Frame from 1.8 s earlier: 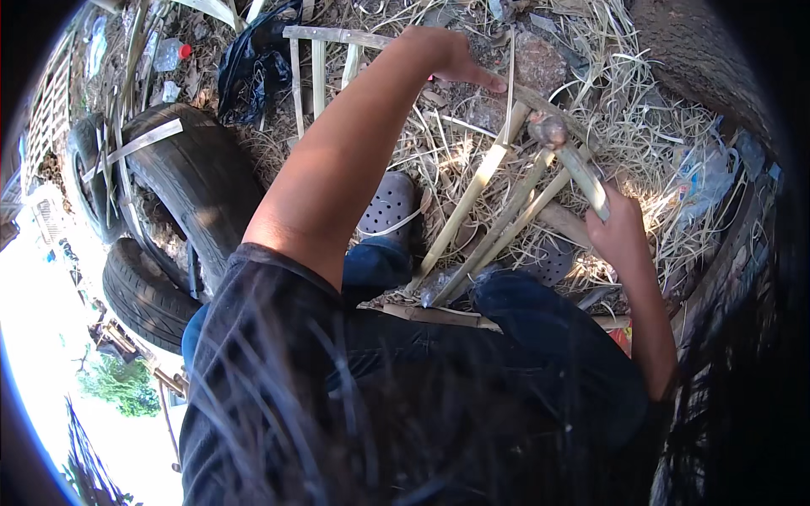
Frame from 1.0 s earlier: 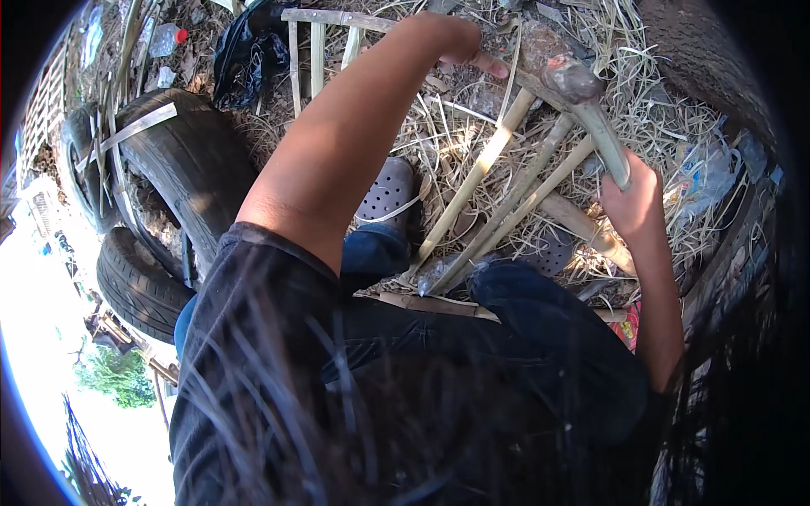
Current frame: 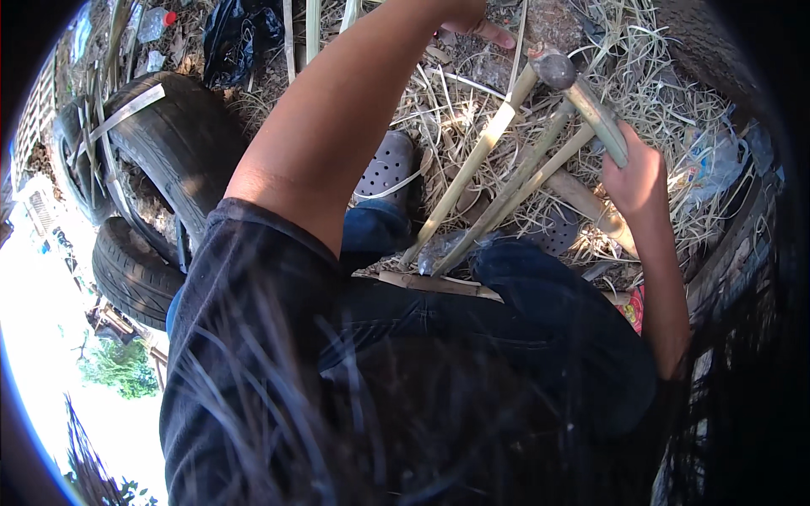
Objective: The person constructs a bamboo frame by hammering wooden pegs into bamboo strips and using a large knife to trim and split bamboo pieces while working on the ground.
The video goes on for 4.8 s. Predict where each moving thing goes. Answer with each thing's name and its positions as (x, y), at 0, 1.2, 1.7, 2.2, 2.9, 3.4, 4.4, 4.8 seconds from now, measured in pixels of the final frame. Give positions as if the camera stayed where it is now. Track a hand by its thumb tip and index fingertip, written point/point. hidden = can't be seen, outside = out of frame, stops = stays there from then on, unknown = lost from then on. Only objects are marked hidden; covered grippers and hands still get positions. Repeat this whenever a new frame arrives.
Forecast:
hammer with wooden handle: (586, 104) (575, 114) (596, 111) (587, 106) (580, 128) (590, 149) (667, 220) (644, 237)
bamboo frame with six slats: (449, 111) (441, 111) (448, 112) (453, 108) (460, 102) (458, 105) (455, 113) (532, 172)
clear plastic bag: (443, 253) (443, 253) (443, 253) (443, 253) (443, 253) (443, 253) (443, 253) (465, 260)
left hand: (515, 41)/(467, 31) (468, 30)/(454, 20) (495, 48)/(462, 24) (509, 41)/(463, 25) (503, 61)/(438, 35) (507, 43)/(446, 36) (488, 64)/(449, 38) (531, 144)/(467, 84)
right hand: (614, 150)/(613, 126) (608, 155)/(608, 133) (616, 156)/(617, 131) (618, 152)/(619, 130) (606, 170)/(612, 154) (611, 183)/(622, 167) (636, 240)/(637, 238) (617, 251)/(619, 249)

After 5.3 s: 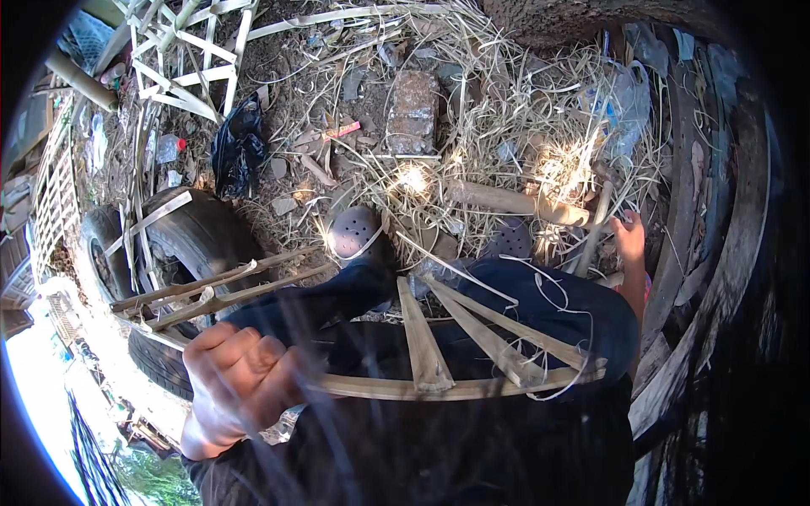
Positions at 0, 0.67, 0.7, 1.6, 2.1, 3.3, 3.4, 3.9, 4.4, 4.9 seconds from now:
bamboo frame with six slats: (367, 348) (239, 388) (255, 337) (169, 491) hidden (216, 289) (220, 289) (242, 280) (208, 295) (239, 326)
clear plastic bag: hidden hidden hidden (413, 462) outside (432, 404) (429, 402) (439, 396) (390, 463) (390, 466)
left hand: (306, 364)/(283, 360) (228, 386)/(159, 374) (218, 385)/(152, 374) (140, 498)/(70, 443) unknown
right hand: (615, 219)/(625, 213) (504, 372)/(529, 260) (504, 352)/(522, 264) (456, 493)/(430, 465) outside (466, 273)/(496, 245) (470, 273)/(496, 243) (491, 261)/(507, 212) unknown

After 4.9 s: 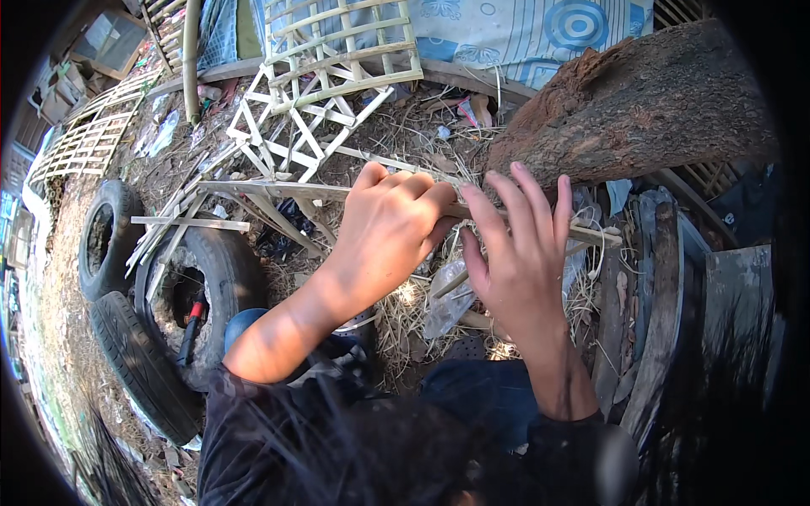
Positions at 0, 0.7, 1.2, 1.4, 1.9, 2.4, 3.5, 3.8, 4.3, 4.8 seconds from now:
bamboo frame with six slats: (399, 228) (449, 166) (414, 184) (410, 187) (411, 186) (413, 193) (415, 255) (418, 269) (406, 271) (407, 274)
clear plastic bag: (448, 299) (455, 287) (454, 284) (463, 280) (474, 270) (465, 272) (450, 275) stops
left hand: (437, 224)/(439, 203) (457, 338)/(448, 324) (443, 291)/(429, 289) (441, 287)/(436, 285) (451, 283)/(449, 279) (437, 279)/(425, 270) (412, 241)/(394, 223) (354, 238)/(338, 232) (348, 241)/(335, 242) (352, 235)/(337, 229)
right hand: (480, 232)/(477, 189) (507, 100)/(508, 88) (460, 116)/(464, 110) (446, 129)/(449, 124) (441, 137)/(452, 127) (447, 141)/(474, 140) (439, 200)/(453, 199) (440, 219)/(449, 216) (436, 200)/(440, 195) (457, 183)/(459, 178)

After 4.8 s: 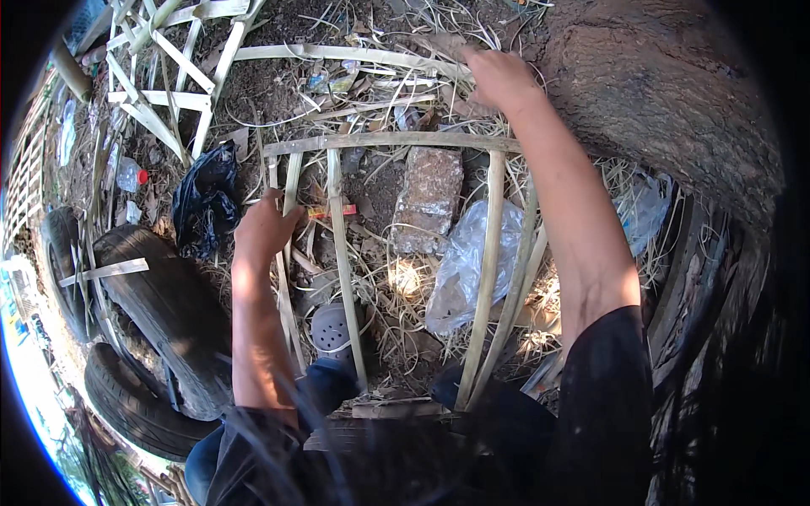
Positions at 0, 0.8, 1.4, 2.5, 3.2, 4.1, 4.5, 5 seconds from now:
long flat bamboo strip: (357, 54) hidden hidden hidden outside outside (253, 460) (362, 325)
left hand: (301, 211)/(278, 198) outside/(203, 484) outside outside outside outside outside outside
right hand: (477, 83)/(479, 74) (747, 221)/(752, 204) outside outside outside (614, 473)/(647, 458) (540, 365)/(555, 358) (530, 379)/(541, 378)

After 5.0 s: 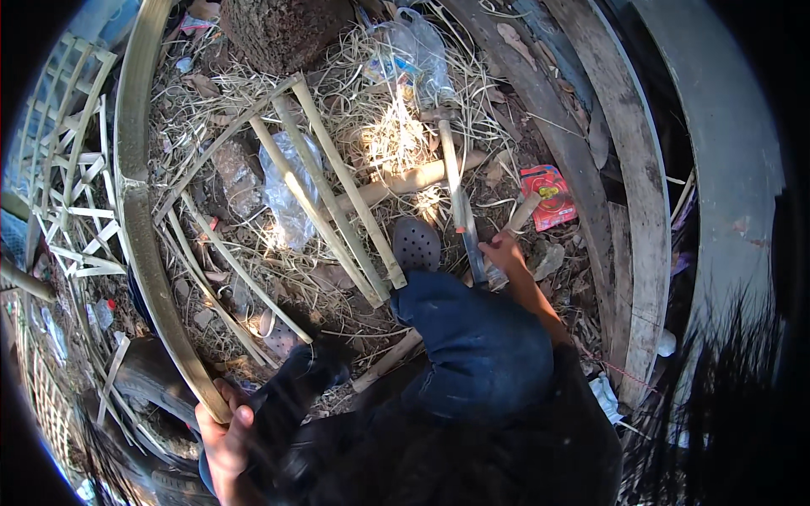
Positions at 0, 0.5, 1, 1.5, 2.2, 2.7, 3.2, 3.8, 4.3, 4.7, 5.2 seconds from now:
long flat bamboo strip: (134, 202) (253, 187) (129, 371) (138, 383) (234, 321) (207, 258) (263, 250) (247, 250) (236, 270) (193, 259) (216, 249)
machete with black handle: (475, 253) (526, 227) (583, 197) (181, 444) (155, 219) (194, 392) (202, 169) (230, 375) (220, 371) (164, 186) (433, 12)
left hand: (247, 407)/(235, 413) (293, 417)/(269, 426) outside/(258, 491) outside/(277, 499) (347, 483)/(304, 477) (270, 423)/(287, 428) (277, 412)/(273, 402) (262, 405)/(246, 380) (252, 415)/(244, 406) (230, 395)/(232, 392) (239, 411)/(241, 407)
right hand: (482, 249)/(496, 242) (495, 280)/(509, 267) (546, 233)/(560, 217) (306, 415)/(252, 402) (342, 202)/(334, 138) (284, 366)/(237, 334) (431, 207)/(464, 157) (320, 352)/(322, 326) (351, 310)/(364, 280) (414, 239)/(442, 222) (500, 155)/(518, 144)

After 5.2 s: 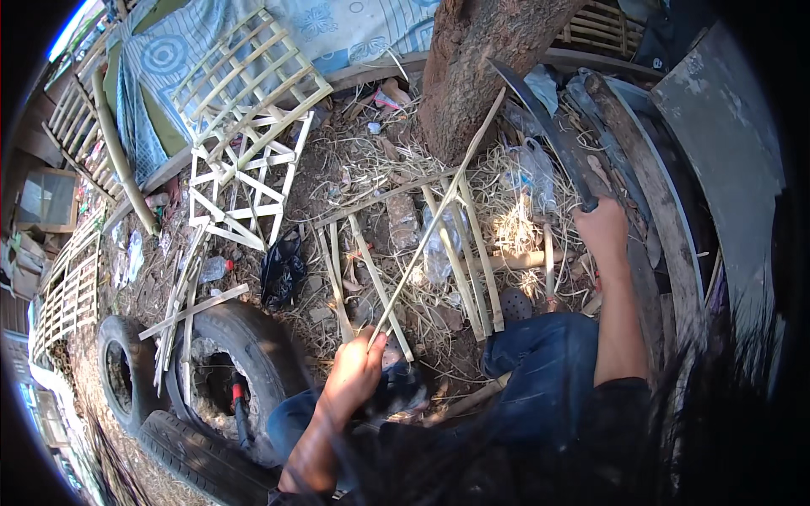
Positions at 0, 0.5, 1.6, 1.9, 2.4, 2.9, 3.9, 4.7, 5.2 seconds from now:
long flat bamboo strip: (438, 218) (484, 223) (433, 199) (480, 253) (485, 266) (438, 222) (482, 235) (431, 225) (460, 233)
machete with black handle: (557, 142) (451, 231) (644, 188) (565, 138) (522, 167) (629, 190) (444, 248) (436, 218) (433, 239)
left hand: (381, 336)/(375, 343) (394, 346)/(389, 353) (373, 339)/(361, 364) (411, 347)/(405, 355) (404, 359)/(397, 364) (373, 353)/(369, 376) (435, 332)/(432, 358) (404, 353)/(396, 380) (417, 350)/(411, 377)
right hand: (578, 212)/(586, 210) (527, 251)/(536, 246) (617, 217)/(616, 230) (585, 214)/(592, 221) (571, 214)/(583, 214) (610, 238)/(610, 243) (524, 261)/(535, 248) (508, 259)/(517, 246) (513, 261)/(523, 250)

